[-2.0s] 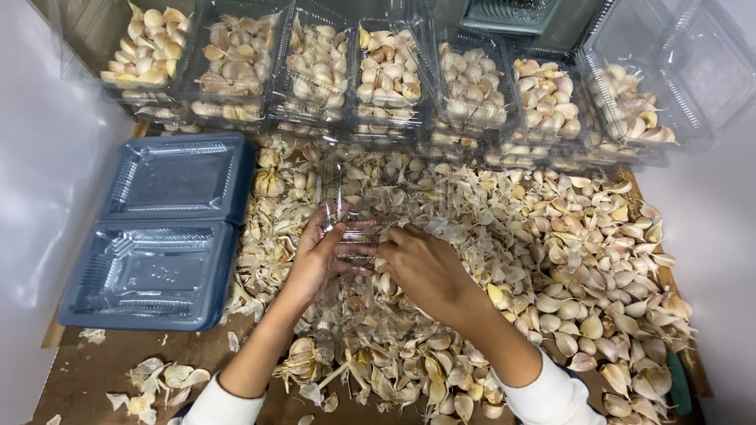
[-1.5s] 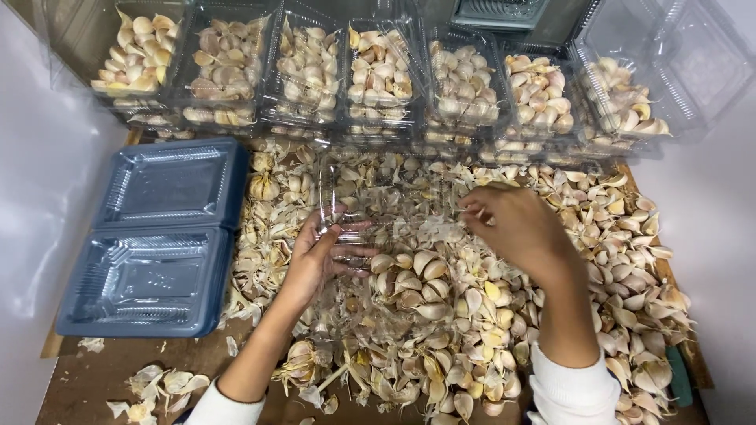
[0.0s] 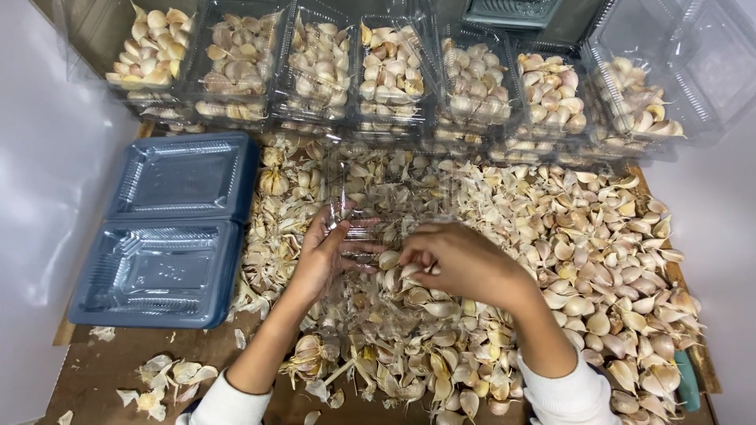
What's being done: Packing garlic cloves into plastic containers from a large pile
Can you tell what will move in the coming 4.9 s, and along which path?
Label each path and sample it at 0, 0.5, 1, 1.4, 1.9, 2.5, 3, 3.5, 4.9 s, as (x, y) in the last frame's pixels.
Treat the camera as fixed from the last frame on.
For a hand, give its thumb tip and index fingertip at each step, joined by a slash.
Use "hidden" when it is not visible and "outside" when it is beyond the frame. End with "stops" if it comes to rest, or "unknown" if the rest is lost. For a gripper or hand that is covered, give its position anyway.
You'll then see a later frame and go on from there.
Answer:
right hand: (418, 279)/(404, 264) (415, 308)/(401, 290) (426, 311)/(422, 313) (502, 245)/(496, 239) (538, 251)/(540, 243) (502, 249)/(499, 231) (400, 300)/(394, 278) (409, 307)/(402, 305) (575, 223)/(578, 219)

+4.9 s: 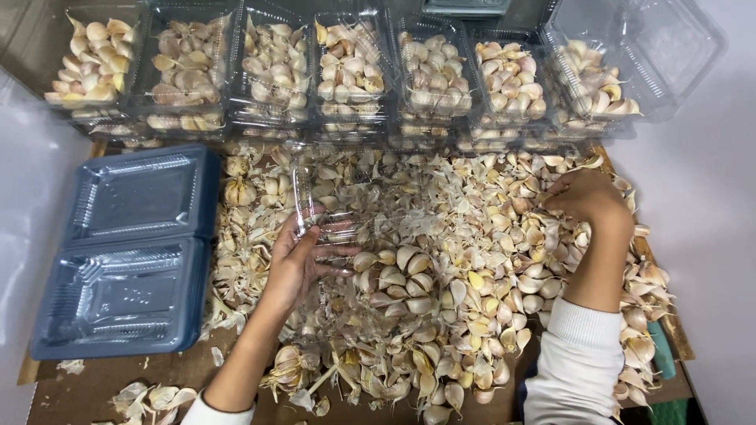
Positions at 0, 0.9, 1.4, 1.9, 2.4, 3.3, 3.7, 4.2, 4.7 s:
large pale garlic clove: hidden (367, 316) (370, 319) (381, 316) stops
small white garlic clove: hidden hidden hidden hidden hidden (366, 249) (362, 255) (356, 261) (351, 266)
left hand: (314, 230)/(304, 194) (309, 227)/(311, 207) (313, 228)/(312, 206) (314, 227)/(320, 204) (314, 229)/(320, 204) (312, 229)/(316, 204) (313, 230)/(314, 208) (315, 231)/(319, 207) (315, 229)/(321, 203)
right hand: (546, 207)/(549, 203) (364, 344)/(360, 305) (368, 325)/(363, 311) (424, 269)/(410, 265) (519, 209)/(522, 201) (377, 252)/(365, 242) (357, 266)/(343, 273) (370, 268)/(352, 274) (539, 183)/(531, 177)

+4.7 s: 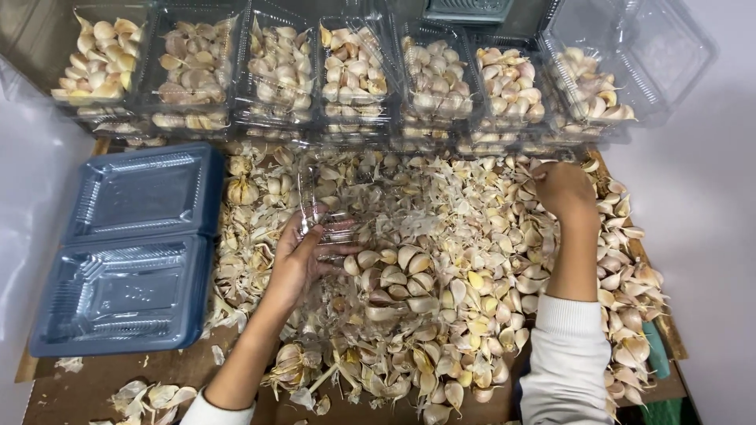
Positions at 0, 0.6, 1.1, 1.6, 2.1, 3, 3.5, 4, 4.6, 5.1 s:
slim garlic clove: hidden hidden hidden hidden hidden hidden hidden hidden (446, 214) (344, 297)
right hand: (535, 186)/(527, 180) (535, 193)/(538, 183) (428, 224)/(411, 213) (362, 307)/(338, 326) (373, 302)/(350, 317) (529, 209)/(525, 205) (529, 214)/(523, 202) (530, 211)/(531, 200) (459, 221)/(438, 208) (354, 294)/(340, 294)

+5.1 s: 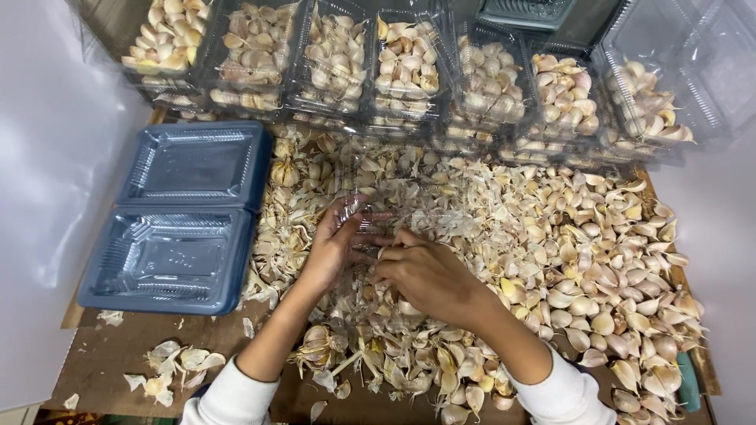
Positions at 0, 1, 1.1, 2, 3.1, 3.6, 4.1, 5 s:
right hand: (391, 281)/(376, 280) (441, 262)/(425, 250) (484, 241)/(470, 235) (556, 224)/(562, 213) (383, 261)/(371, 265) (390, 260)/(372, 266) (412, 259)/(401, 263) (576, 240)/(570, 229)

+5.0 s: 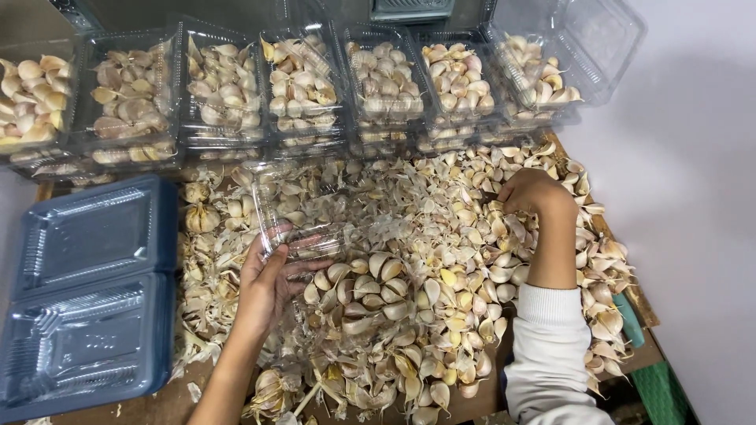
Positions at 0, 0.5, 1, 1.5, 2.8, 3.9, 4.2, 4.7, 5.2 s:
pinkish garlic clove: hidden hidden (404, 212) (298, 287) hidden hidden hidden hidden hidden
yellowish garlic clove: hidden hidden hidden hidden hidden (503, 181) (411, 214) (308, 337) (309, 337)
right hand: (506, 213)/(499, 204) (493, 212)/(500, 202) (400, 229)/(385, 210) (304, 279)/(294, 283) (505, 190)/(491, 187) (504, 193)/(491, 180) (426, 224)/(397, 214) (312, 354)/(309, 340) (326, 338)/(318, 339)

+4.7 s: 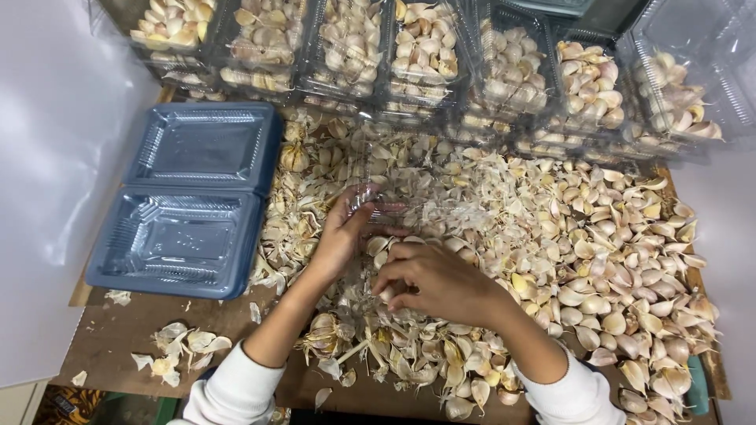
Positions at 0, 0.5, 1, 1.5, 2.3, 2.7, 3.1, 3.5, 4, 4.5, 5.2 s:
small garlic clove: hidden hidden hidden hidden hidden hidden (583, 248) (571, 220) (414, 248) (372, 290) (377, 292)
left hand: (367, 202)/(374, 180) (374, 204)/(379, 179) (361, 208)/(368, 186) (365, 209)/(370, 186) (350, 209)/(355, 189) (377, 205)/(374, 179) (376, 205)/(376, 177) (374, 204)/(366, 180) (367, 204)/(372, 181) stops
right hand: (388, 311)/(384, 297) (405, 301)/(393, 299) (408, 307)/(395, 305) (413, 304)/(403, 310) (508, 262)/(489, 254) (589, 248)/(585, 241) (582, 247)/(578, 239) (577, 224)/(584, 229) (418, 257)/(413, 244) (375, 297)/(371, 288) (389, 289)/(381, 290)

